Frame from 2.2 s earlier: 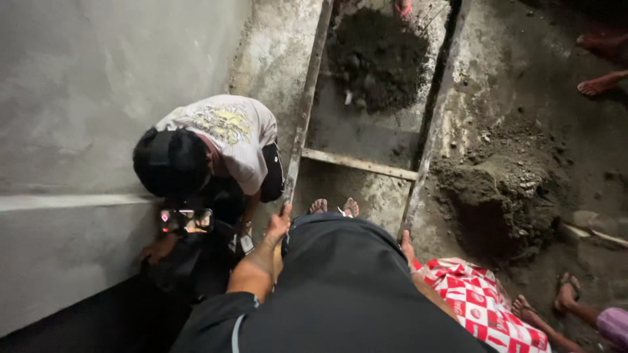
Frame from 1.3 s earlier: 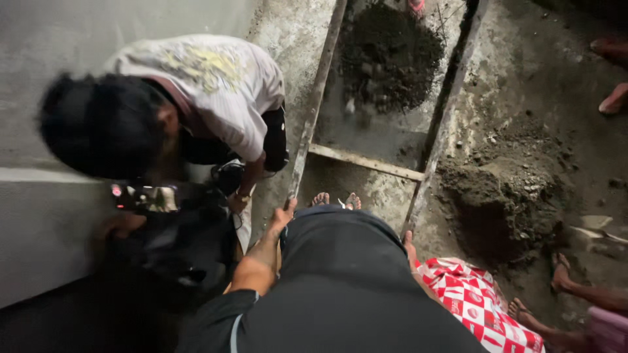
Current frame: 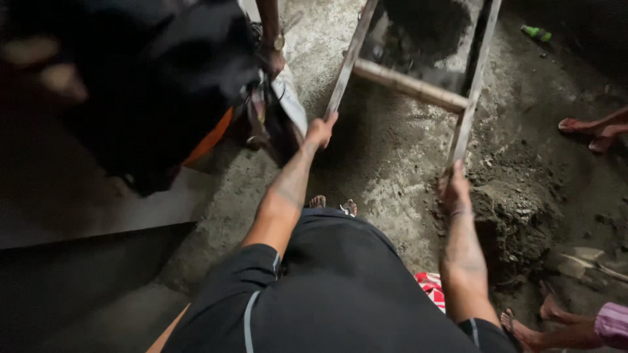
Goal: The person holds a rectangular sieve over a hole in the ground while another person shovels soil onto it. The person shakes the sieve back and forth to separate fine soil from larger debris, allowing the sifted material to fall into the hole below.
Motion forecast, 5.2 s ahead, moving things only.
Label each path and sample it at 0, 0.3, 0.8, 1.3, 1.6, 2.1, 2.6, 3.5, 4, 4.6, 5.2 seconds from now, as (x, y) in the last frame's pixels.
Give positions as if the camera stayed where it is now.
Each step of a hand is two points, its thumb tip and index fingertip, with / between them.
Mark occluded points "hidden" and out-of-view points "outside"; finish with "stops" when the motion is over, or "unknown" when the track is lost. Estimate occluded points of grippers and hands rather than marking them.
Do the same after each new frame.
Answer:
wooden-framed rectangular sieve: (432, 22) (421, 58) (424, 35) (416, 77) (415, 59) (417, 56) (429, 31) (427, 42) (416, 82) (434, 26) (422, 47)
left hand: (343, 114)/(332, 136) (318, 164)/(311, 183) (332, 133)/(323, 152) (310, 183)/(302, 210) (318, 156)/(310, 182) (316, 159)/(309, 177) (334, 120)/(323, 144) (334, 118)/(323, 140) (316, 180)/(309, 200) (337, 101)/(331, 131) (327, 152)/(327, 137)
right hand: (456, 156)/(443, 168) (426, 208)/(407, 226) (440, 171)/(427, 192) (414, 230)/(398, 246) (421, 205)/(405, 219) (422, 207)/(402, 225) (439, 167)/(421, 187) (442, 164)/(425, 185) (412, 235)/(398, 245) (450, 155)/(434, 169) (430, 189)/(416, 205)

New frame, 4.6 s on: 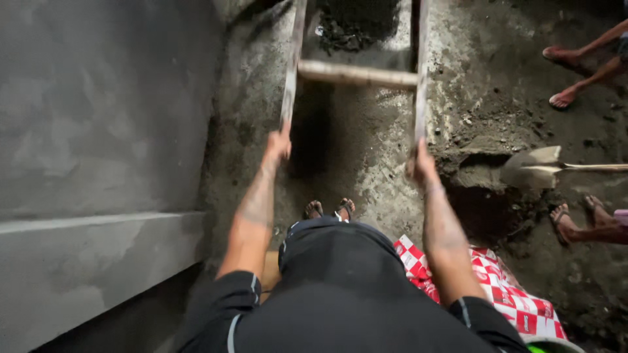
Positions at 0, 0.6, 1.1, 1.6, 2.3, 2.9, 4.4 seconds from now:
wooden-framed rectangular sieve: (361, 18) (358, 40) (349, 67) (348, 27) (352, 72) (356, 26) (356, 5)
left hand: (290, 119)/(293, 148) (297, 169)/(293, 154) (279, 196)/(282, 220) (286, 142)/(286, 166) (281, 194)/(287, 218) (285, 157)/(287, 181) (285, 105)/(283, 130)
right hand: (417, 137)/(408, 154) (410, 174)/(401, 193) (393, 211)/(386, 226) (401, 152)/(393, 173) (391, 214)/(386, 229) (400, 173)/(394, 193) (408, 124)/(400, 141)

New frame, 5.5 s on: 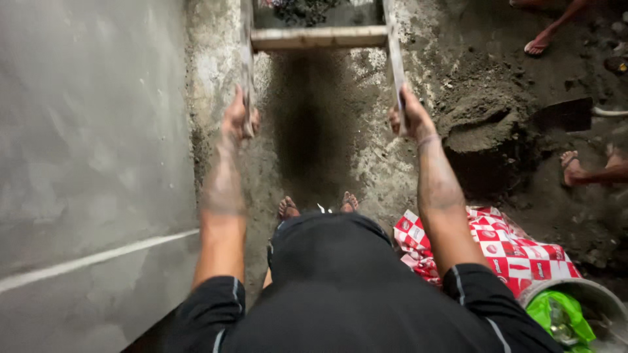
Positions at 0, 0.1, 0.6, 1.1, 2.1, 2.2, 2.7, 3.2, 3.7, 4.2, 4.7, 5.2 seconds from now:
wooden-framed rectangular sieve: (318, 10) (320, 11) (318, 29) (315, 40) (316, 50) (321, 56) (311, 12) (317, 53) (316, 5) (314, 52) (320, 10) (316, 35)
left hand: (237, 86)/(256, 114) (253, 124)/(265, 147) (269, 157)/(268, 170) (261, 173)/(273, 192) (264, 191)/(281, 215) (267, 197)/(284, 217) (236, 78)/(249, 102) (266, 197)/(282, 215) (240, 71)/(255, 95) (264, 190)/(278, 208) (249, 106)/(267, 128) (280, 179)/(271, 171)
right hand: (404, 80)/(392, 103) (393, 117)/(387, 134) (391, 152)/(381, 182) (393, 162)/(382, 185) (392, 188)/(384, 207) (395, 197)/(387, 213) (398, 77)/(390, 96) (398, 194)/(382, 210) (405, 71)/(397, 91) (388, 186)/(382, 205) (407, 99)/(396, 121) (393, 163)/(381, 184)

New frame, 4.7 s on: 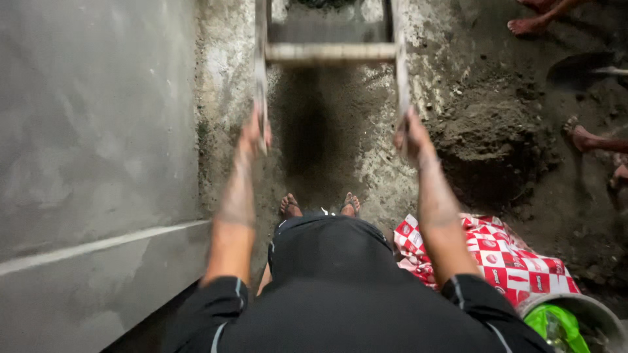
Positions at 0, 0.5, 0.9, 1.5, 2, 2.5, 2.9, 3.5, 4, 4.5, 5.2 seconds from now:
wooden-framed rectangular sieve: (329, 14) (324, 37) (328, 21) (325, 27) (329, 46) (323, 21) (328, 32) (322, 3) (327, 46) outside (324, 26)
left hand: (254, 103)/(270, 126) (280, 177)/(272, 168) (255, 92)/(270, 111) (269, 150)/(276, 170) (270, 174)/(277, 192) (266, 116)/(270, 127) (272, 165)/(266, 170) (254, 88)/(265, 108) (268, 190)/(280, 208) (250, 76)/(263, 92) (271, 162)/(273, 175)
right hand: (410, 106)/(398, 126) (393, 168)/(380, 187) (408, 96)/(399, 111) (394, 150)/(385, 167) (397, 177)/(386, 199) (398, 112)/(393, 118) (394, 168)/(382, 186) (401, 90)/(393, 105) (393, 194)/(385, 211) (402, 76)/(395, 90) (392, 157)/(385, 180)

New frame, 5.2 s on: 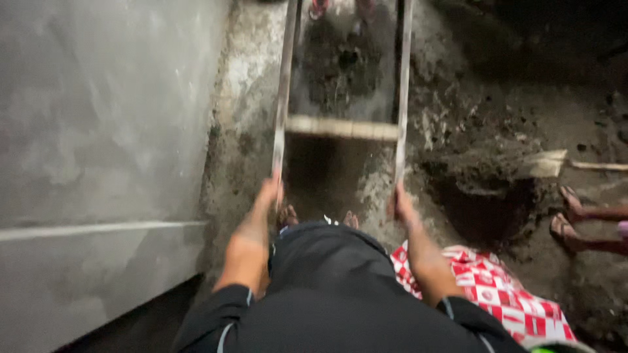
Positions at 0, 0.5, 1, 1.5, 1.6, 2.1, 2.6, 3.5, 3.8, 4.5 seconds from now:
wooden-framed rectangular sieve: (347, 49) (353, 34) (349, 31) (353, 51) (352, 70) (357, 8) (344, 82) (333, 62) (325, 54) (488, 82)
left hand: (281, 169)/(281, 183) (286, 162)/(287, 168) (282, 147)/(286, 170) (284, 196)/(283, 180) (283, 200)/(283, 200) (283, 93)/(288, 117) (276, 196)/(280, 214) (260, 119)/(264, 138) (254, 127)/(256, 146) (407, 193)/(400, 200)
right hand: (398, 178)/(389, 199) (402, 176)/(398, 186) (402, 160)/(392, 181) (400, 185)/(395, 195) (399, 213)/(387, 229) (419, 111)/(407, 125) (391, 219)/(381, 230) (368, 154)/(374, 161) (359, 164)/(364, 165) (501, 220)/(498, 215)

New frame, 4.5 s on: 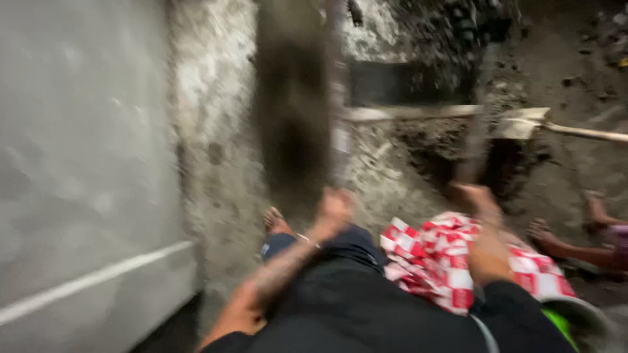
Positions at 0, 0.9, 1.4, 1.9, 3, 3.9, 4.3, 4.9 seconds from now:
wooden-framed rectangular sieve: (417, 49) (249, 46) (222, 55) (306, 52) (252, 54) (256, 50) (243, 48) (244, 35)
left hand: (344, 190)/(343, 195) (203, 151)/(205, 164) (130, 146)/(131, 156) (236, 149)/(229, 156) (212, 161)/(209, 169) (220, 153)/(218, 162) (208, 155)/(206, 164) (215, 158)/(214, 166)
right hand: (456, 192)/(453, 188) (323, 160)/(324, 164) (267, 182)/(277, 183) (348, 177)/(353, 177) (325, 169)/(326, 171) (330, 157)/(332, 160) (318, 160)/(319, 163) (324, 160)/(327, 161)

